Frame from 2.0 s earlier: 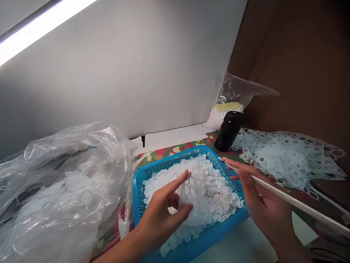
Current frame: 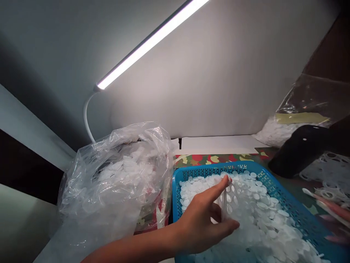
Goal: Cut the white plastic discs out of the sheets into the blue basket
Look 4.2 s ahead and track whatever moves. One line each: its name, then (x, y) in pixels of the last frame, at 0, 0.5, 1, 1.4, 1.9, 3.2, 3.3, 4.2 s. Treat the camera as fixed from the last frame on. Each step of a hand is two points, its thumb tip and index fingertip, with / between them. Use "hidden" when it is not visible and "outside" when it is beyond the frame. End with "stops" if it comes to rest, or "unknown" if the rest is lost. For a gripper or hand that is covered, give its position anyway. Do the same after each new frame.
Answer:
translucent white plastic sheet with discs and holes: (238, 210) (241, 209) (240, 207) (239, 207) (249, 212) (250, 219) (249, 219) (235, 210)
craft knife with long white handle: hidden outside outside outside outside (322, 221) (320, 219) (304, 200)
left hand: (239, 233)/(227, 175) (237, 220)/(228, 172) (239, 221)/(229, 173) (238, 226)/(236, 178) (237, 226)/(235, 178) (237, 224)/(249, 190) (237, 221)/(245, 184) (240, 211)/(240, 194)

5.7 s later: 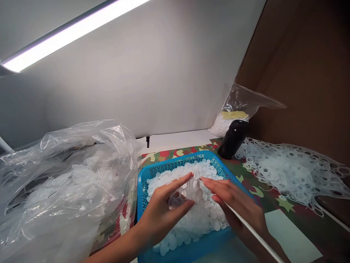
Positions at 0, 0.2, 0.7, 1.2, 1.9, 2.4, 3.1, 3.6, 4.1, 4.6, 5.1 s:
craft knife with long white handle: (243, 222) (232, 229) (275, 195) (265, 208) (232, 231) (239, 230) (250, 229) (229, 235) (242, 228) (254, 220) (238, 224)
left hand: (192, 202)/(193, 175) (193, 201)/(192, 174) (194, 207)/(194, 176) (191, 200)/(188, 171) (190, 201)/(188, 171) (190, 202)/(189, 171) (190, 202)/(189, 171) (190, 202)/(190, 170) (188, 208)/(191, 173) (189, 205)/(191, 172) (191, 210)/(195, 174)
right hand: (215, 196)/(201, 185) (204, 199)/(191, 190) (244, 182)/(227, 177) (221, 190)/(210, 184) (203, 212)/(190, 200) (206, 212)/(193, 200) (207, 209)/(195, 201) (209, 208)/(195, 202) unknown

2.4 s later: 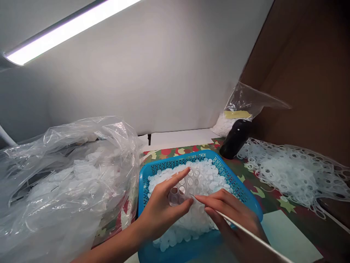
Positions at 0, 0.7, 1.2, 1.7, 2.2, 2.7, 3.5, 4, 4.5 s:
translucent white plastic sheet with discs and holes: (190, 196) (191, 196) (191, 195) (193, 197) (192, 198) (194, 200) (198, 200) (196, 201) (195, 202)
craft knife with long white handle: (242, 229) (253, 228) (231, 234) (244, 227) (257, 219) (240, 223) (284, 202) (267, 203) (263, 223)
left hand: (191, 200)/(191, 169) (192, 200)/(191, 169) (192, 200)/(192, 168) (189, 206)/(193, 171) (190, 203)/(193, 170) (192, 208)/(197, 172) (194, 211)/(199, 174) (192, 209)/(194, 172) (192, 208)/(193, 171)

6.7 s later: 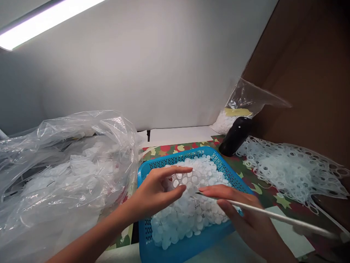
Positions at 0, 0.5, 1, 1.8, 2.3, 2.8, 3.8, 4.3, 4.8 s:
translucent white plastic sheet with discs and holes: (184, 190) (184, 188) (178, 208) (165, 179) (161, 176) (132, 169) (170, 182) (171, 184) (172, 181)
craft knife with long white handle: (267, 214) (219, 188) (194, 209) (215, 236) (227, 246) (237, 247) (259, 249) (263, 253) (269, 247)
left hand: (185, 186)/(192, 173) (185, 181)/(192, 169) (184, 191)/(200, 170) (162, 161)/(162, 133) (158, 159)/(156, 130) (135, 140)/(129, 111) (174, 171)/(176, 145) stops
right hand: (219, 200)/(206, 195) (210, 193)/(204, 193) (186, 201)/(187, 212) (198, 205)/(200, 221) (205, 217)/(205, 232) unknown

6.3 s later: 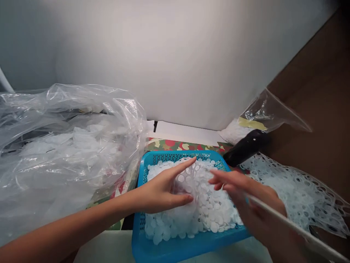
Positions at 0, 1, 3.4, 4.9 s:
translucent white plastic sheet with discs and holes: (186, 191) (192, 163) (187, 175) (190, 173)
craft knife with long white handle: (290, 224) (245, 156) hidden (253, 182)
left hand: (195, 200)/(199, 160) (191, 175)/(194, 158) (189, 183)/(189, 154) (188, 184)/(191, 154)
right hand: (225, 187)/(213, 175) (212, 143)/(216, 144) unknown

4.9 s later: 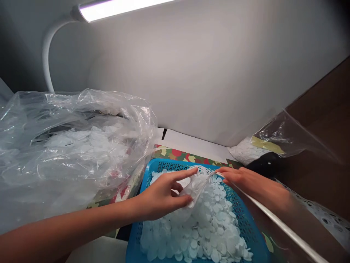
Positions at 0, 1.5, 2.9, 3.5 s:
translucent white plastic sheet with discs and holes: (196, 188) (186, 187) stops
craft knife with long white handle: (268, 213) (230, 205) (235, 199) (234, 196)
right hand: (229, 187)/(215, 184) (199, 200)/(191, 203) (205, 203)/(200, 209) (204, 200)/(203, 208)

